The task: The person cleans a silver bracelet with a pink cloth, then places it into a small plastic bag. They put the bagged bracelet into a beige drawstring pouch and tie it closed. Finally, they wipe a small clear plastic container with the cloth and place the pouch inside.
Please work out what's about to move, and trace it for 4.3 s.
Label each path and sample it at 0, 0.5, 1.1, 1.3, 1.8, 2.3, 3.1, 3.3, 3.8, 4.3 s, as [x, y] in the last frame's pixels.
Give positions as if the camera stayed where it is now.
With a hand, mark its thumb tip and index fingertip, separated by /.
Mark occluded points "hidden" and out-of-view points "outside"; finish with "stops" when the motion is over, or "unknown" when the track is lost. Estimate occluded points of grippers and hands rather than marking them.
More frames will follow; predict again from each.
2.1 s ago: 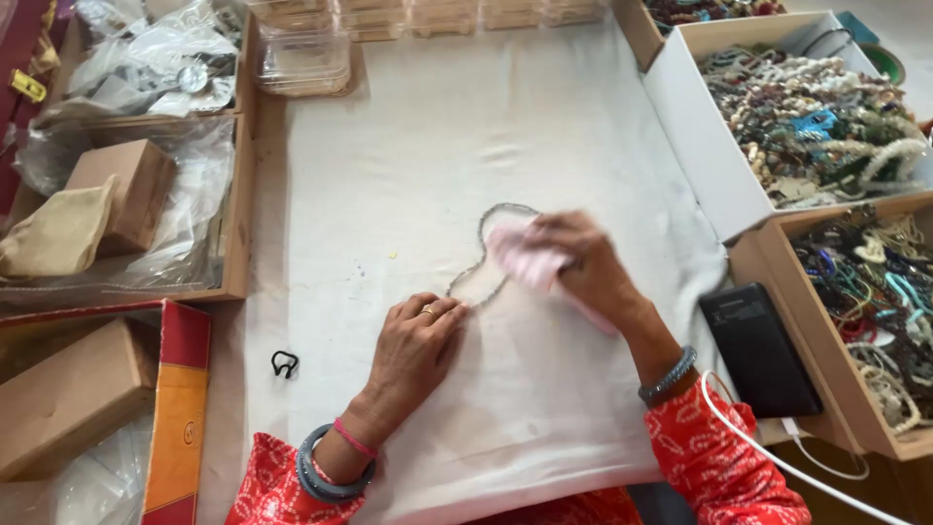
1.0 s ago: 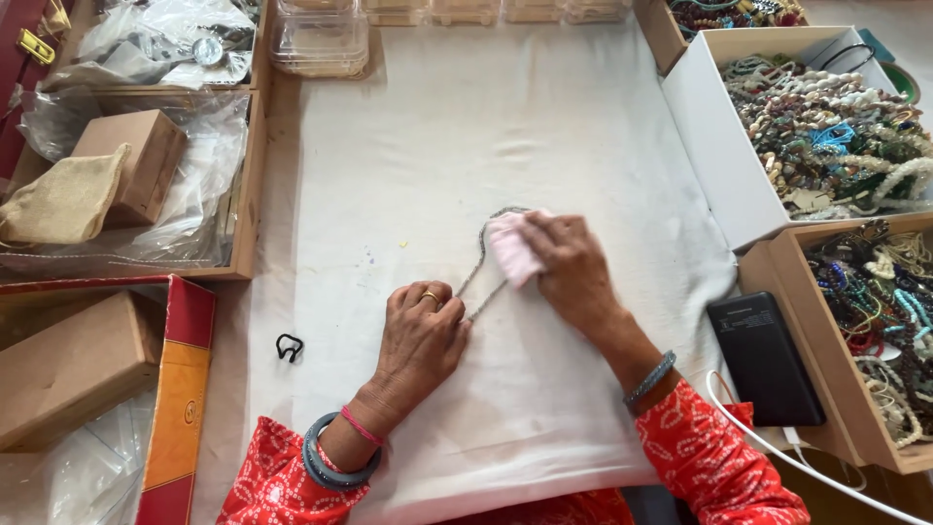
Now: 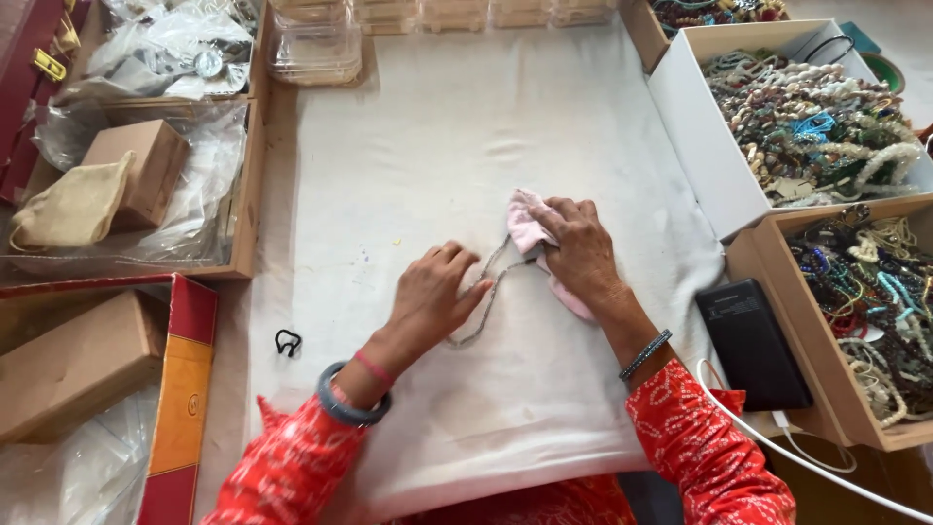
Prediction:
silver beaded bracelet: [488, 284] [481, 273] [480, 276] [485, 268] [485, 269] [488, 282] [514, 259] [495, 251] [502, 254] [500, 257]
pink cloth: [536, 236] [570, 244] [522, 280] [594, 262] [647, 242] stops
left hand: [489, 283]/[474, 272] [469, 263]/[462, 266] [467, 265]/[463, 266] [471, 262]/[463, 265] [471, 263]/[464, 266] [497, 264]/[502, 253] [467, 221]/[481, 236] [444, 204]/[462, 192] [490, 240]/[509, 243] [496, 250]/[509, 261]
right hand: [547, 244]/[533, 211] [566, 236]/[559, 217] [536, 269]/[510, 260] [605, 242]/[594, 229] [512, 262]/[515, 255] [505, 263]/[507, 249] [542, 226]/[541, 217] [517, 246]/[521, 237] [512, 251]/[514, 240] [520, 241]/[512, 225]

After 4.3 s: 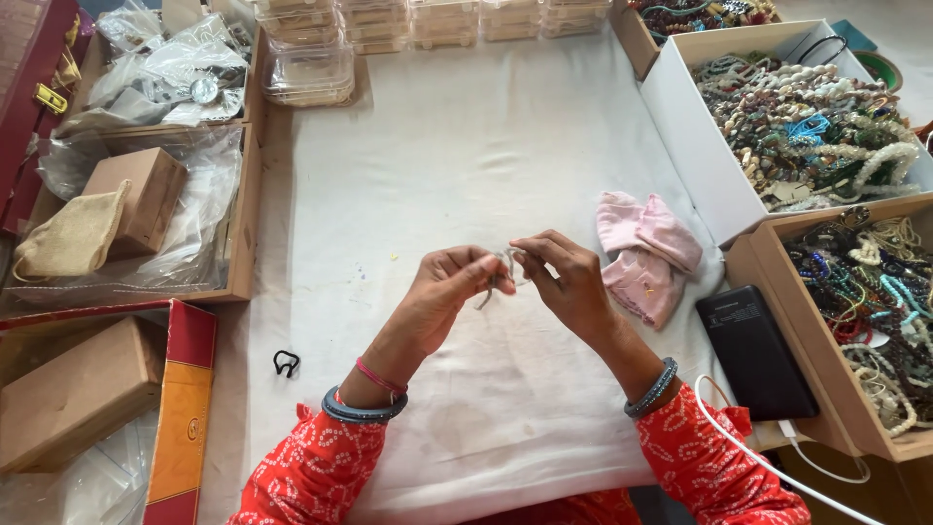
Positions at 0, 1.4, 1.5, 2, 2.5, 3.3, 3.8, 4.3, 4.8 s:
silver beaded bracelet: [499, 273] [494, 257] [489, 254] [487, 254] [496, 272] [493, 274] [510, 266] stops
left hand: [494, 266]/[508, 277] [459, 240]/[473, 250] [453, 237]/[466, 244] [483, 258]/[491, 247] [501, 280]/[500, 276] [493, 270]/[496, 272] [483, 272]/[482, 256] [504, 301]/[508, 267] [506, 303]/[506, 263]
right hand: [520, 255]/[511, 239] [509, 261]/[507, 257] [510, 259]/[503, 255] [503, 278]/[499, 266] [506, 268]/[510, 258] [504, 270]/[499, 240] [517, 260]/[516, 248] [528, 251]/[524, 234] [525, 253]/[524, 244]

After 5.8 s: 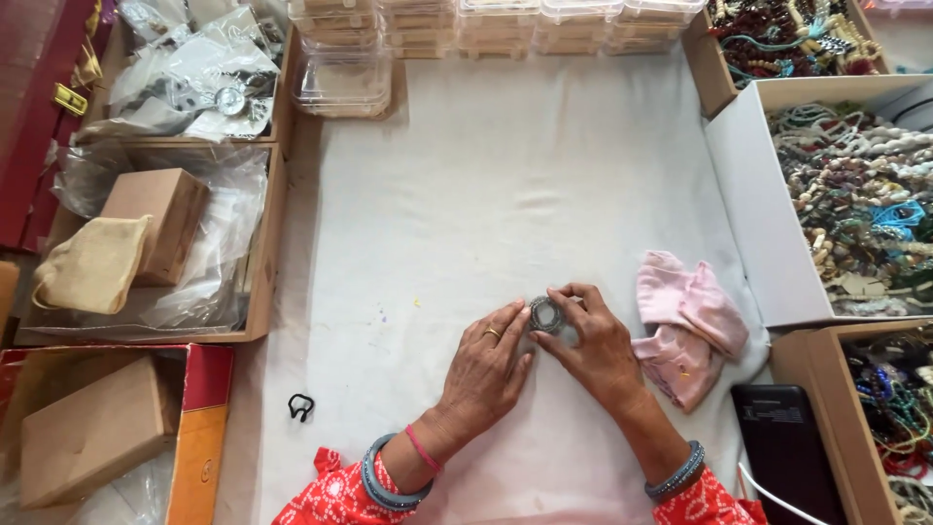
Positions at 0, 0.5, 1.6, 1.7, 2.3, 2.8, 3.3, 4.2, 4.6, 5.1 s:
small clear plastic bag: hidden hidden hidden hidden hidden hidden hidden [301, 427] [505, 350] [500, 348]
left hand: [528, 354]/[524, 306] [530, 363]/[529, 313] [529, 331]/[516, 274] [519, 341]/[504, 285] outside outside outside [268, 438]/[297, 411] [498, 351]/[509, 355] [532, 382]/[491, 315]
right hand: [534, 336]/[552, 290] [538, 320]/[556, 280] [541, 331]/[560, 275] [541, 330]/[558, 277] [584, 296]/[584, 276] [583, 305]/[578, 288] [567, 303]/[566, 287] [542, 329]/[541, 315] [527, 341]/[522, 335] [521, 347]/[516, 344]

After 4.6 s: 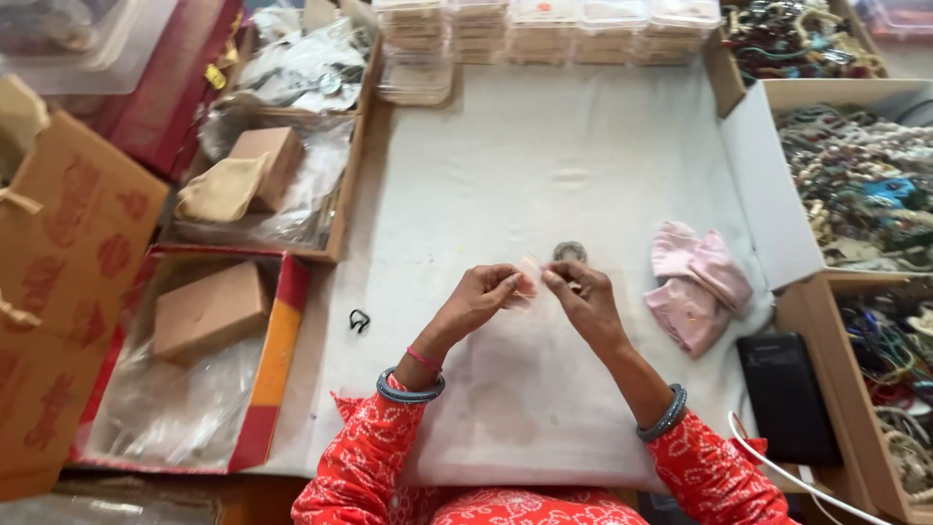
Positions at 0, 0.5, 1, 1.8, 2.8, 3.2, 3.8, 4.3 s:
left hand: [521, 278]/[531, 286] [549, 308]/[516, 245] [546, 300]/[510, 245] [532, 300]/[520, 254] [517, 287]/[510, 284] [551, 316]/[531, 246] [538, 305]/[526, 259] [538, 302]/[522, 256]
right hand: [546, 275]/[543, 272] [541, 281]/[538, 280] [537, 284]/[534, 285] [530, 290]/[526, 288] [546, 284]/[551, 282] [547, 292]/[539, 291] [532, 299]/[522, 286] [574, 256]/[577, 248]

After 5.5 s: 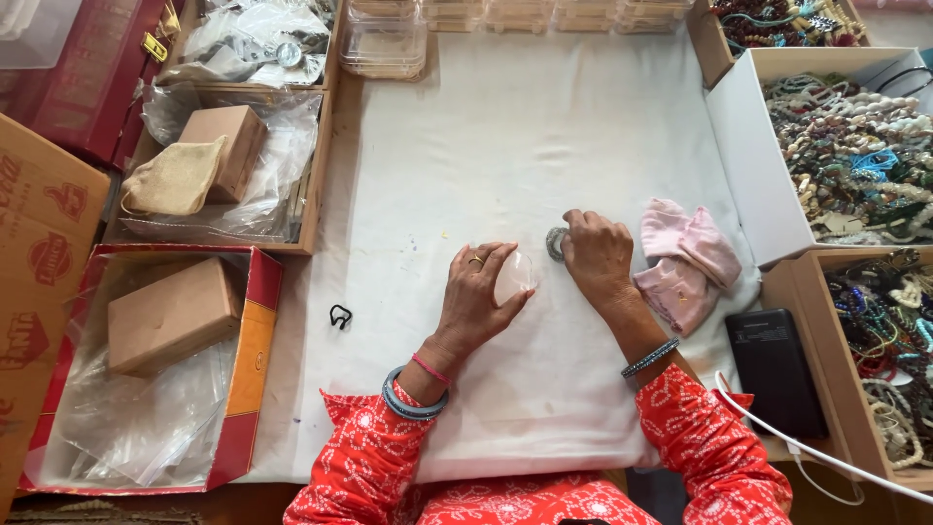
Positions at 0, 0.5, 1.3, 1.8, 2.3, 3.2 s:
silver beaded bracelet: [560, 244] [579, 252] [528, 264] [526, 269] [521, 274] [507, 272]
right hand: [568, 235]/[569, 220] [581, 245]/[582, 234] [531, 258]/[530, 242] [527, 263]/[528, 247] [525, 262]/[520, 254] [526, 267]/[522, 255]

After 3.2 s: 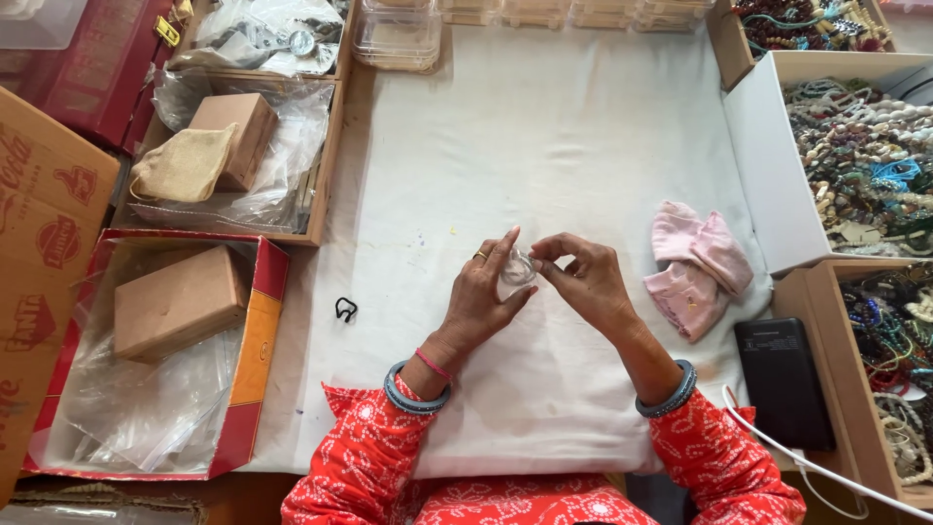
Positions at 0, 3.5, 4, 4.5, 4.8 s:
silver beaded bracelet: [518, 268] [556, 224] stops
small clear plastic bag: [518, 268] [564, 219] [562, 221] [556, 220] [555, 217]
right hand: [536, 263]/[533, 251] [587, 217]/[592, 203] [578, 227]/[586, 209] [573, 227]/[580, 209] [572, 223]/[578, 205]

